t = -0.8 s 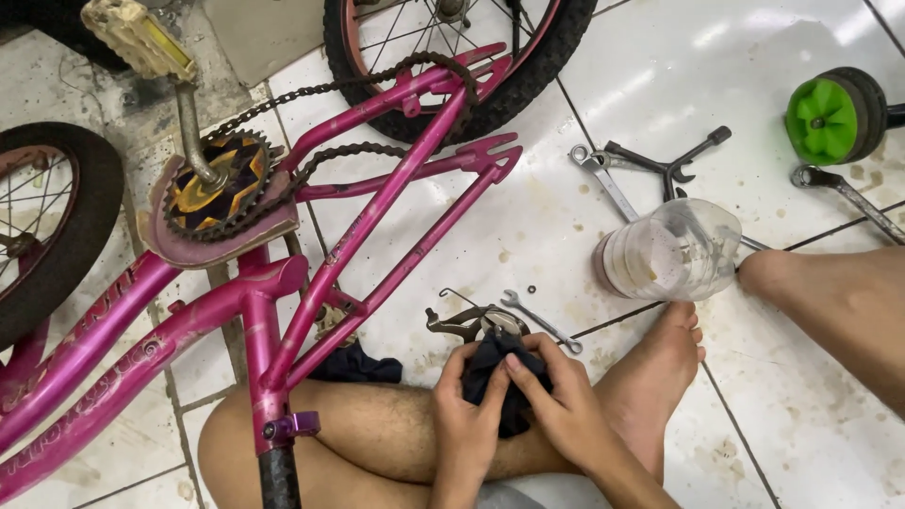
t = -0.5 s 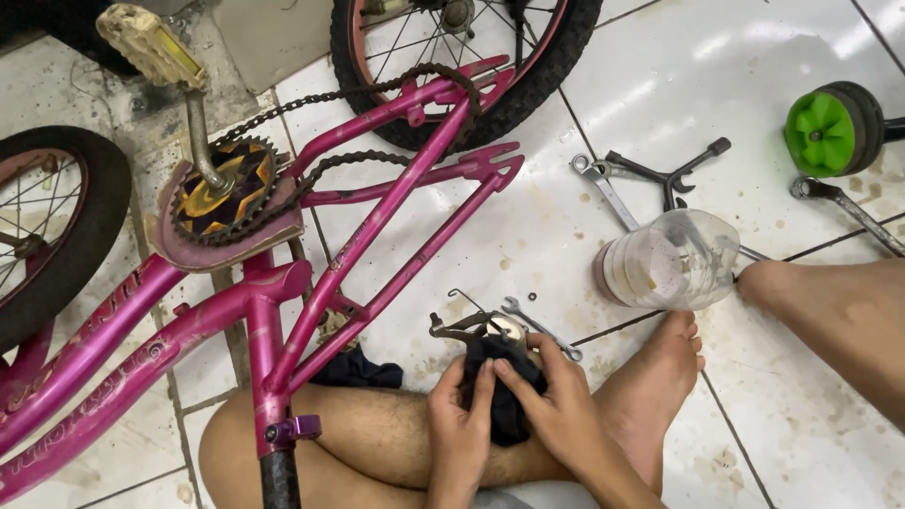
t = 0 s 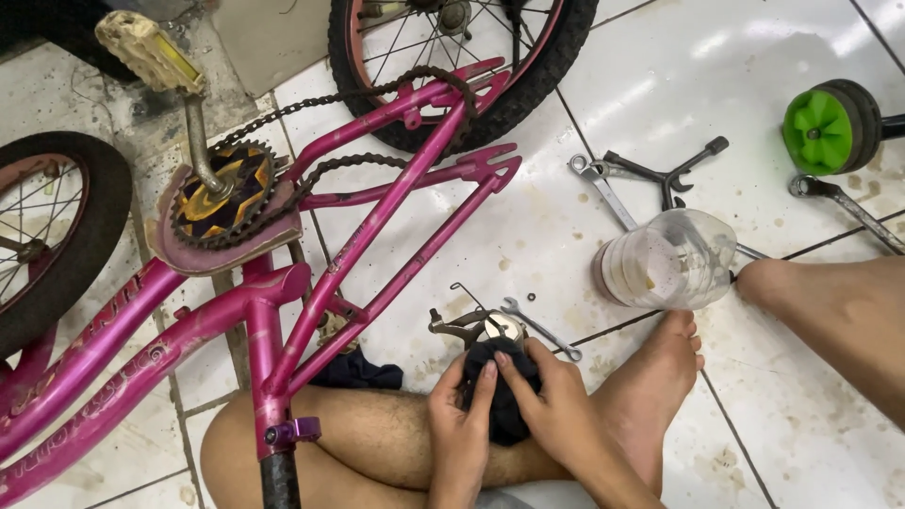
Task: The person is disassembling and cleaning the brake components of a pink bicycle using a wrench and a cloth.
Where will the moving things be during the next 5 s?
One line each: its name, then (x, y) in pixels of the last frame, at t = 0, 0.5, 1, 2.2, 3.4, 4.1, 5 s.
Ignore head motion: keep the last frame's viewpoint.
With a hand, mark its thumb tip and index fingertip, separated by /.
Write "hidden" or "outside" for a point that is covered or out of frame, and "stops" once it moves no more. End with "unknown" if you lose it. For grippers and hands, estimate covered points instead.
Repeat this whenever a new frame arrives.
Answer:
metal brake caliper: (482, 328) (480, 356) (474, 366) (464, 348) stops
dark cleaning cloth: (501, 386) (509, 427) (506, 437) (501, 409) (504, 397) stops
left hand: (491, 367)/(497, 353) (466, 349)/(438, 327) (452, 343)/(496, 349) (449, 318)/(488, 338) (454, 314)/(492, 329) stops
right hand: (504, 365)/(507, 362) (518, 394)/(517, 401) (516, 403)/(496, 377) (511, 375)/(491, 353) (505, 364)/(496, 359) (517, 359)/(503, 363) (498, 363)/(501, 371)

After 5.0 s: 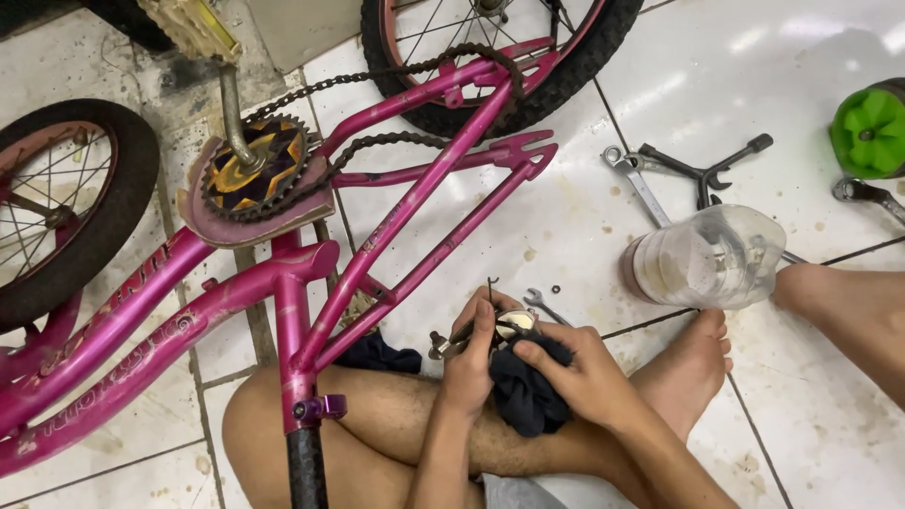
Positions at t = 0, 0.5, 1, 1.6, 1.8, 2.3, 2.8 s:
right hand: (522, 352)/(523, 360) (538, 354)/(540, 369) (531, 345)/(527, 350) (528, 341)/(538, 358) (525, 341)/(534, 358) (529, 328)/(550, 370) (532, 339)/(538, 369)

